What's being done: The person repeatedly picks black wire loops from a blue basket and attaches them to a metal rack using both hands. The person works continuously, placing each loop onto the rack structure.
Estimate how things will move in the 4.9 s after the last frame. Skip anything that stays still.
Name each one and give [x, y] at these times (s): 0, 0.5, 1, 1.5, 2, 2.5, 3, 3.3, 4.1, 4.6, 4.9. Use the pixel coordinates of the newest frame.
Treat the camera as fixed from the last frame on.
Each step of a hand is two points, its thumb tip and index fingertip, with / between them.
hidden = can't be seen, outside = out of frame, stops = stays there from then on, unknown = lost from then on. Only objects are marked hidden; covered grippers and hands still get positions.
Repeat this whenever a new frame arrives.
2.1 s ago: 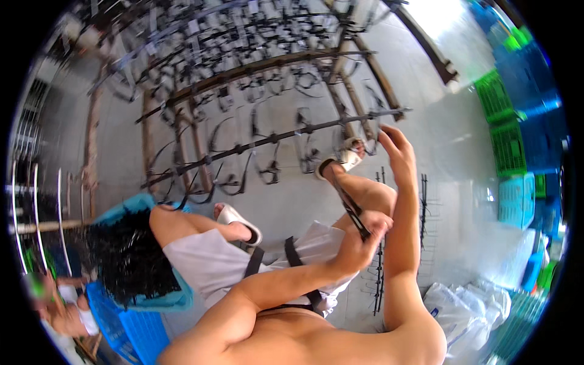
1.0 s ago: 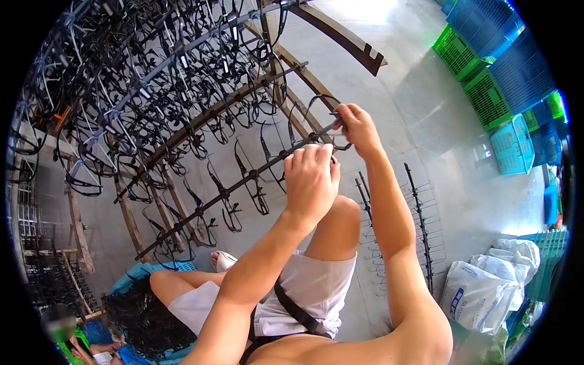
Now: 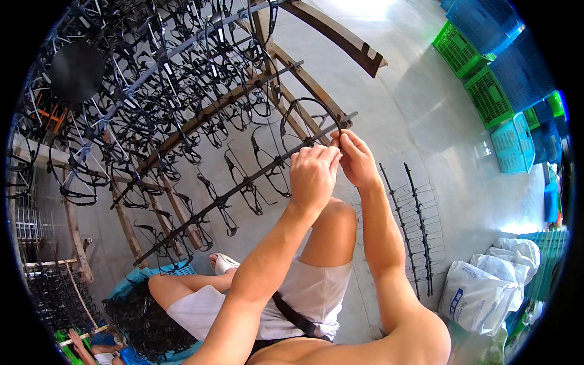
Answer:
black eyeglass frame: [310, 119] [317, 123] [323, 127] stops
bunch of black eyeglass frames: hidden hidden hidden [147, 318] [137, 317] [137, 314] [153, 312] [162, 299] [187, 303] [227, 272] [228, 268]
black eyeglass frame: hidden hidden hidden hidden hidden hidden hidden hidden [348, 194] [293, 149] [286, 147]
left hand: [337, 156]/[334, 150] [337, 145]/[336, 143] [289, 224]/[279, 213] [146, 315]/[130, 312] [141, 318]/[131, 316] [141, 333]/[138, 328] [142, 318]/[140, 305] [150, 306]/[146, 285] [244, 294]/[227, 292] [245, 229]/[238, 219] [245, 228]/[240, 222]
right hand: [345, 133]/[333, 133] [349, 140]/[340, 133] [372, 131]/[381, 116] [209, 291]/[203, 284] [150, 319]/[156, 318] [127, 312]/[134, 314] [159, 307]/[154, 300] [177, 289]/[177, 283] [365, 188]/[353, 178] [295, 125]/[294, 132] [296, 123]/[291, 129]

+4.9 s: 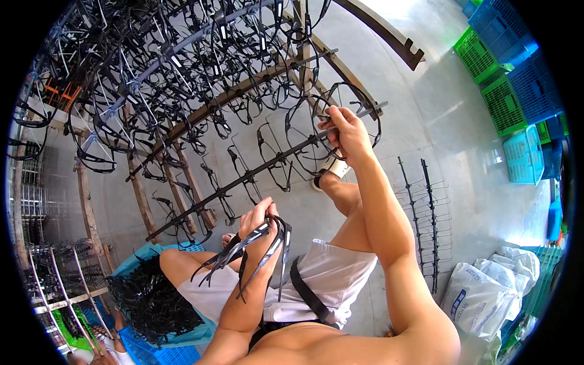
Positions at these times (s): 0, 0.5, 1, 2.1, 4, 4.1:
bunch of black eyeglass frames: [251, 246] [247, 242] [239, 233] [246, 249] [263, 249] [263, 249]
left hand: [274, 206]/[269, 200] [270, 198]/[267, 194] [268, 185]/[264, 181] [253, 246]/[259, 228] [275, 202]/[272, 198] [275, 202]/[272, 197]
right hand: [332, 107]/[326, 113] [343, 128]/[333, 124] [342, 144]/[343, 149] [271, 251]/[273, 248] [299, 128]/[296, 138] [299, 127]/[296, 137]

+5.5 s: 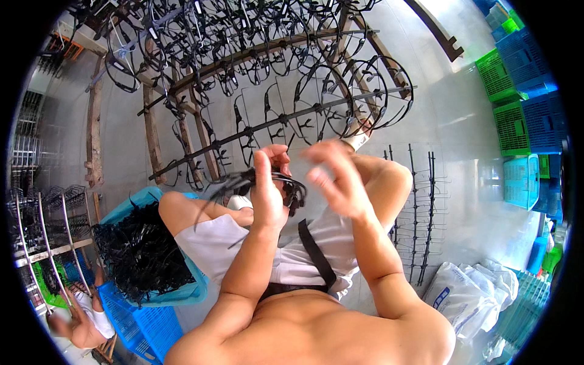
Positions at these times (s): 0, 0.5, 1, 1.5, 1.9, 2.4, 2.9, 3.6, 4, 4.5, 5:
bunch of black eyeglass frames: [255, 187] [266, 192] [249, 207] [244, 209] [243, 203] [225, 210] [206, 218] [229, 225] [226, 223] [225, 216] [226, 214]
black eyeglass frame: hidden [268, 181] [292, 114] [286, 112] [289, 111] [284, 117] [284, 117] hidden hidden hidden hidden
black eyeglass frame: hidden hidden hidden hidden hidden hidden [248, 218] [250, 130] [248, 123] [251, 125] [254, 128]
left hand: [253, 152]/[283, 150] [284, 188]/[271, 179] [269, 158]/[261, 144] [270, 158]/[265, 153] [269, 150]/[265, 145] [236, 167]/[250, 165] [235, 190]/[237, 182] [243, 173]/[239, 170] [242, 171]/[238, 169] [236, 159]/[233, 157] [240, 159]/[238, 156]
right hand: [307, 176]/[306, 153] [308, 184]/[306, 183] [310, 102]/[306, 107] [312, 105]/[304, 107] [311, 136]/[308, 127] [302, 156]/[313, 133] [260, 210]/[261, 218] [270, 119]/[267, 124] [270, 111]/[262, 112] [280, 146]/[273, 137] [273, 144]/[267, 144]

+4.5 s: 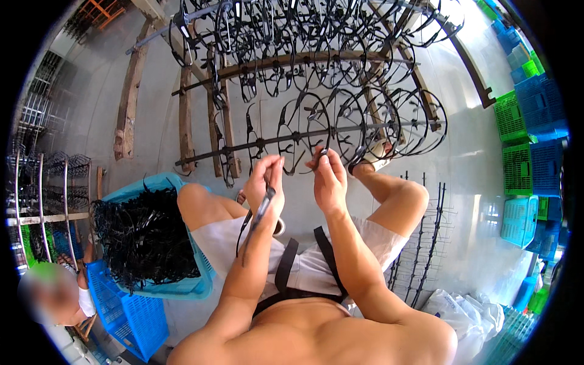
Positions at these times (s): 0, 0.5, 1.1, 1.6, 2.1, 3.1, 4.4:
black eyeglass frame: [305, 130] [306, 134] [289, 136] hidden hidden hidden hidden
black eyeglass frame: hidden hidden [337, 172] [293, 140] [268, 137] [269, 136] [273, 135]
left hand: [279, 161]/[276, 158] [283, 162]/[280, 159] [239, 199]/[236, 185] [246, 182]/[237, 171] [248, 181]/[239, 171] [247, 179]/[242, 172] [240, 161]/[235, 153]
right hand: [325, 157]/[319, 146] [318, 154]/[310, 152] [344, 187]/[332, 182] [306, 139]/[294, 137] [282, 123]/[272, 124] [287, 128]/[276, 123] [296, 165]/[300, 153]

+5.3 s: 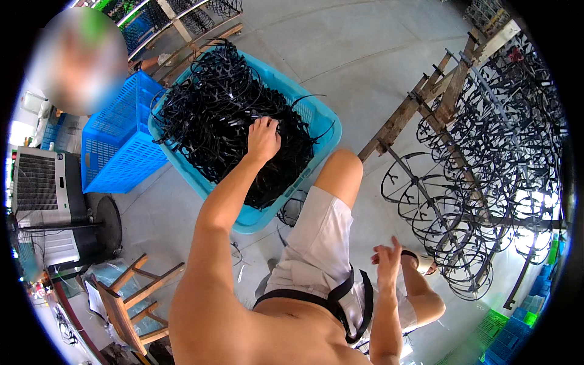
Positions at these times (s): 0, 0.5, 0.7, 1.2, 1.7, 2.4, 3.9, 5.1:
black pronged rack rod: [438, 214] [438, 214] [438, 214] [438, 214] [438, 214] [438, 214] [437, 223] [413, 217]
black eyeglass frame: [308, 114] [315, 114] [302, 111] [407, 213] [428, 188] [428, 180] hidden hidden
left hand: [275, 131]/[276, 122] [303, 103]/[297, 103] [291, 102]/[285, 101] [390, 157]/[393, 174] [403, 209]/[411, 202] [402, 209]/[411, 203] [384, 159]/[391, 146] [376, 146]/[379, 141]
right hand: [381, 247]/[391, 237] [363, 238]/[373, 223] [347, 209]/[355, 191] [405, 246]/[404, 231] [433, 201]/[429, 198] [435, 185]/[429, 183] [415, 302]/[415, 294] [437, 283]/[439, 279]

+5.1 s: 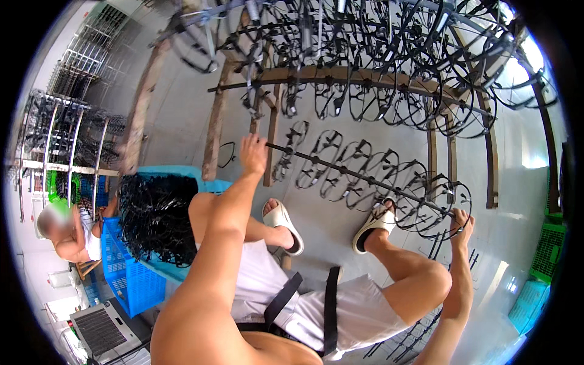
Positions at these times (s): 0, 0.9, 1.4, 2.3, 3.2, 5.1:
black pronged rack rod: [360, 176] [365, 121] [355, 120] hidden hidden hidden
left hand: [264, 145]/[263, 139] [260, 131]/[254, 128] [288, 131]/[284, 127] [289, 206]/[280, 209] [308, 195]/[299, 194] [303, 184]/[299, 186]
right hand: [455, 217]/[454, 211] [449, 133]/[453, 127] [441, 201]/[452, 190] [368, 345]/[372, 348] [355, 340]/[354, 343] [361, 353]/[355, 356]

